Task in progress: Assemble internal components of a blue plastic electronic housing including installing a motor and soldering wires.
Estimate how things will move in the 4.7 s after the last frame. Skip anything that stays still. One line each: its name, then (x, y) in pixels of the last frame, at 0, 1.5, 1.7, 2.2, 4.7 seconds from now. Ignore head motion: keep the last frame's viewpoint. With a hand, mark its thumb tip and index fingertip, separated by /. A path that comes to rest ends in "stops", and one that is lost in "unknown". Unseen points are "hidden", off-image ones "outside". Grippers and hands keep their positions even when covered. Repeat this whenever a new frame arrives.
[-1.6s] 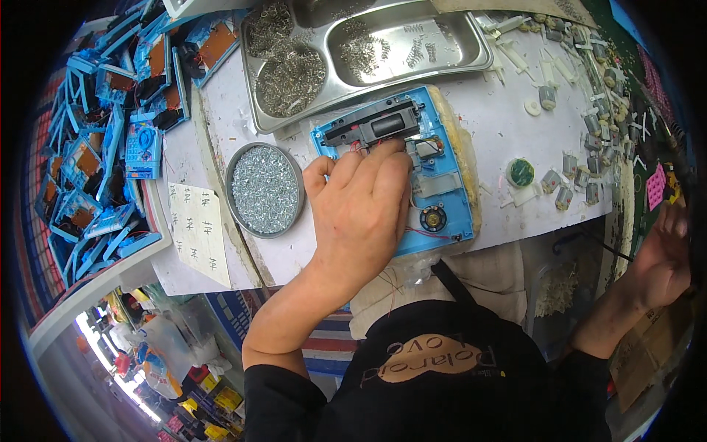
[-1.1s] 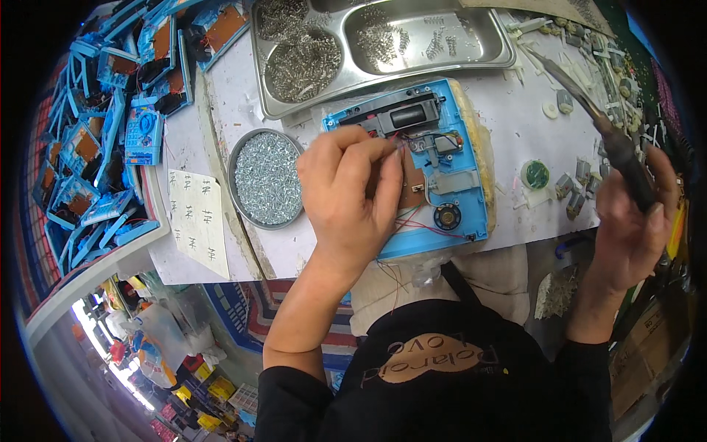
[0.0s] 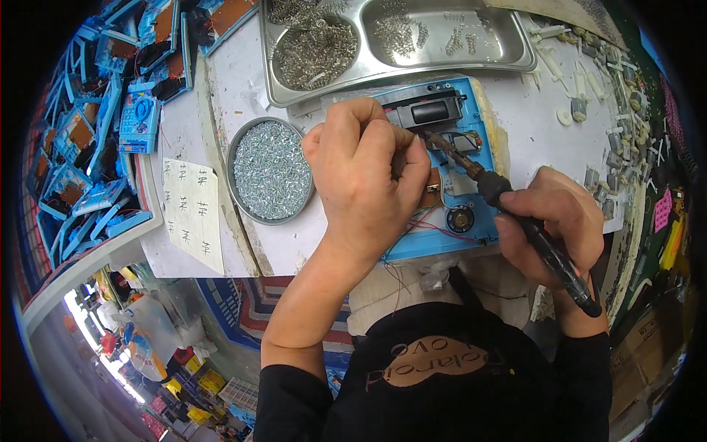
soldering iron: (514, 208) (528, 213) (531, 214) (641, 222) hidden
left hand: (411, 144)/(403, 141) (412, 146)/(403, 144) (412, 145)/(403, 144) (407, 147)/(394, 144) (417, 221)/(432, 197)
right hand: (495, 216)/(509, 194) (512, 224)/(532, 203) (514, 226)/(537, 205) (649, 244)/(658, 223) unknown

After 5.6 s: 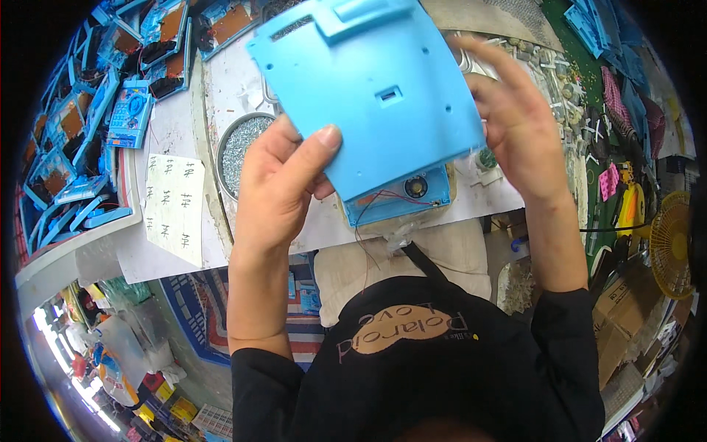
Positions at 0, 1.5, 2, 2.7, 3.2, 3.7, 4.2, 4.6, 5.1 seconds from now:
blue plastic back cover: (367, 94) (344, 163) (387, 143) (379, 153) stops
left hand: (325, 129)/(335, 102) (287, 206)/(258, 166) (347, 170)/(332, 133) (354, 214)/(329, 154) (359, 230)/(334, 166) (269, 177)/(264, 174) (266, 175)/(261, 176) (278, 159)/(277, 163) (316, 139)/(311, 148)
right hand: (480, 90)/(458, 41) (407, 224)/(417, 169) (438, 182)/(437, 151) (441, 176)/(423, 148) (441, 177)/(422, 153) (425, 158)/(414, 143) (274, 139)/(274, 135) (269, 123)/(267, 118) (441, 89)/(428, 86)

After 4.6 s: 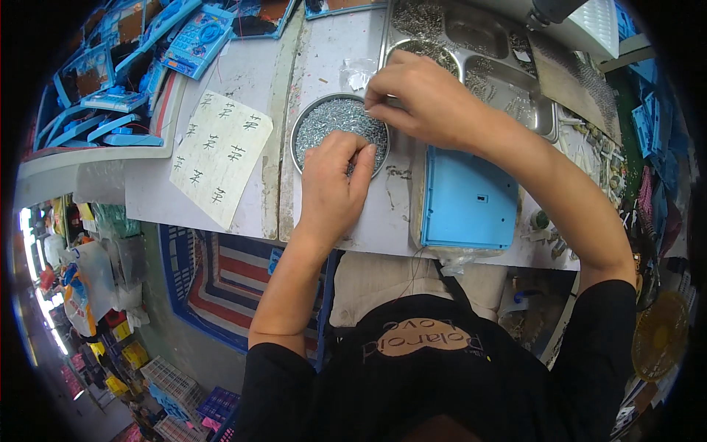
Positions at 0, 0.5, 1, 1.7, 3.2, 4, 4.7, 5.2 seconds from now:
gray electric screwdriver: (555, 10) (555, 10) (555, 10) (555, 10) hidden hidden hidden (657, 165)
left hand: (372, 151)/(368, 155) (424, 150)/(413, 155) (433, 156)/(413, 150) (344, 141)/(337, 140) (467, 224)/(454, 218) (463, 218)/(457, 223) (424, 226)/(419, 224) (473, 227)/(472, 223)
right hand: (379, 113)/(377, 107) (545, 157)/(534, 149) (519, 131)/(514, 123) (414, 120)/(412, 109) (517, 196)/(517, 184) (539, 227)/(541, 218) (602, 129)/(596, 95) (633, 171)/(594, 81)

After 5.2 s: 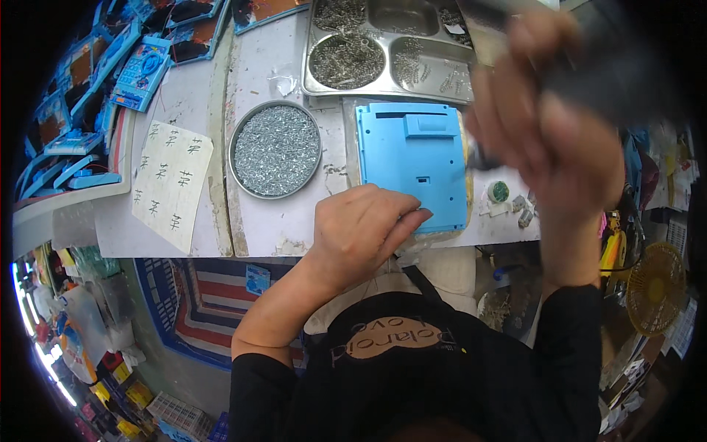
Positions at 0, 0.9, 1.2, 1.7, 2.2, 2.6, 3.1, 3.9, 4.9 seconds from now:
gray electric screwdriver: (602, 83) (592, 256) (580, 280) (575, 268) (586, 199) (569, 77) (608, 180) (516, 37) (503, 63)
left hand: (416, 212)/(412, 207) (415, 207)/(411, 203) (417, 211)/(410, 208) (421, 214)/(413, 208) (421, 218)/(413, 213) (422, 217)/(414, 212) (415, 203)/(410, 195) (291, 157)/(281, 149) (319, 165)/(306, 166)
right hand: (564, 94)/(488, 7) (553, 261)/(548, 217) (498, 269)/(517, 240) (470, 241)/(494, 225) (484, 165)/(498, 159) (466, 63)/(479, 71) (595, 223)/(545, 146) (391, 34)/(382, 22) (346, 93)/(364, 85)

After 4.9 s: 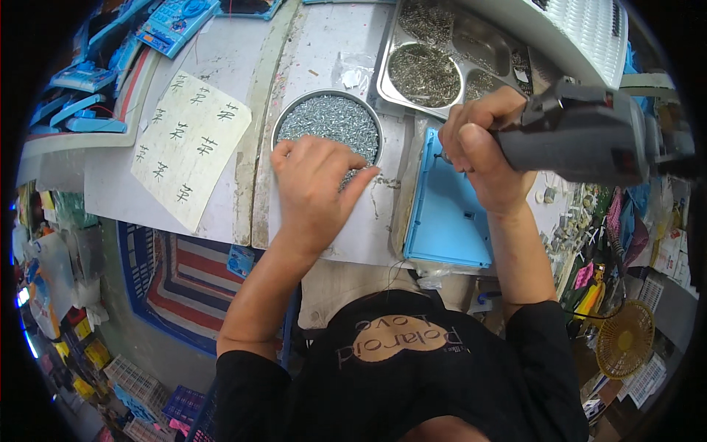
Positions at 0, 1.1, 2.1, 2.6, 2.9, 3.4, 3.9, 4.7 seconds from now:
gray electric screwdriver: (569, 138) (588, 230) (584, 221) (552, 227) (581, 267) (543, 296) (619, 279) (601, 258)
left hand: (371, 174)/(360, 172) (412, 243)/(400, 239) (377, 209)/(358, 218) (398, 243)/(397, 236) (408, 246)/(408, 242) (370, 238)/(379, 194) (451, 221)/(471, 207) (461, 219)/(480, 197)
right hand: (458, 129)/(468, 124) (514, 289)/(496, 213) (461, 233)/(474, 207) (421, 269)/(441, 234) (521, 328)/(500, 264) (441, 315)/(458, 284) (595, 291)/(594, 254) (562, 245)/(560, 238)

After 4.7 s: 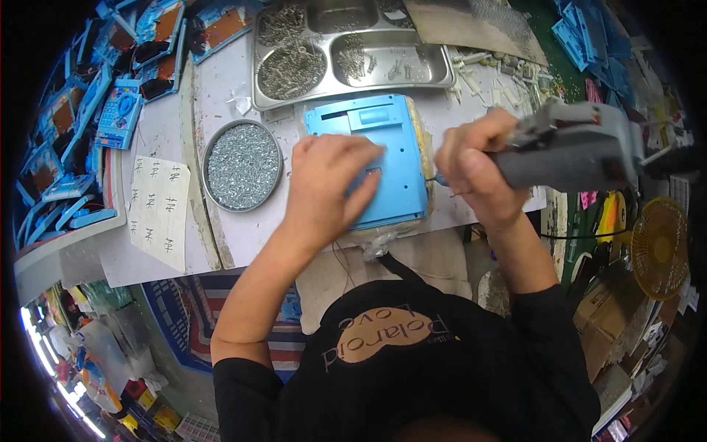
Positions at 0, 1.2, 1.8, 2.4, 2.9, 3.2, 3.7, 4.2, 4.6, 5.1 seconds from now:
gray electric screwdriver: (558, 152) (527, 11) outside stops
blue housing with circuit board and loose wires: hidden (157, 30) (178, 92) (388, 178) (366, 169) stops
left hand: (374, 180)/(379, 151) (180, 42)/(170, 45) (151, 159)/(141, 147) (299, 203)/(309, 192) (295, 169)/(310, 153) (316, 192)/(324, 171) (394, 230)/(398, 207) (328, 249)/(322, 254) (332, 256)/(332, 240) (338, 246)/(339, 232)
right hand: (461, 156)/(466, 150) (486, 59)/outside (406, 92)/(362, 117) (440, 114)/(386, 116) (410, 186)/(413, 165) (418, 183)/(417, 170) (429, 218)/(431, 204) (359, 244)/(344, 220) (351, 247)/(346, 228) unknown

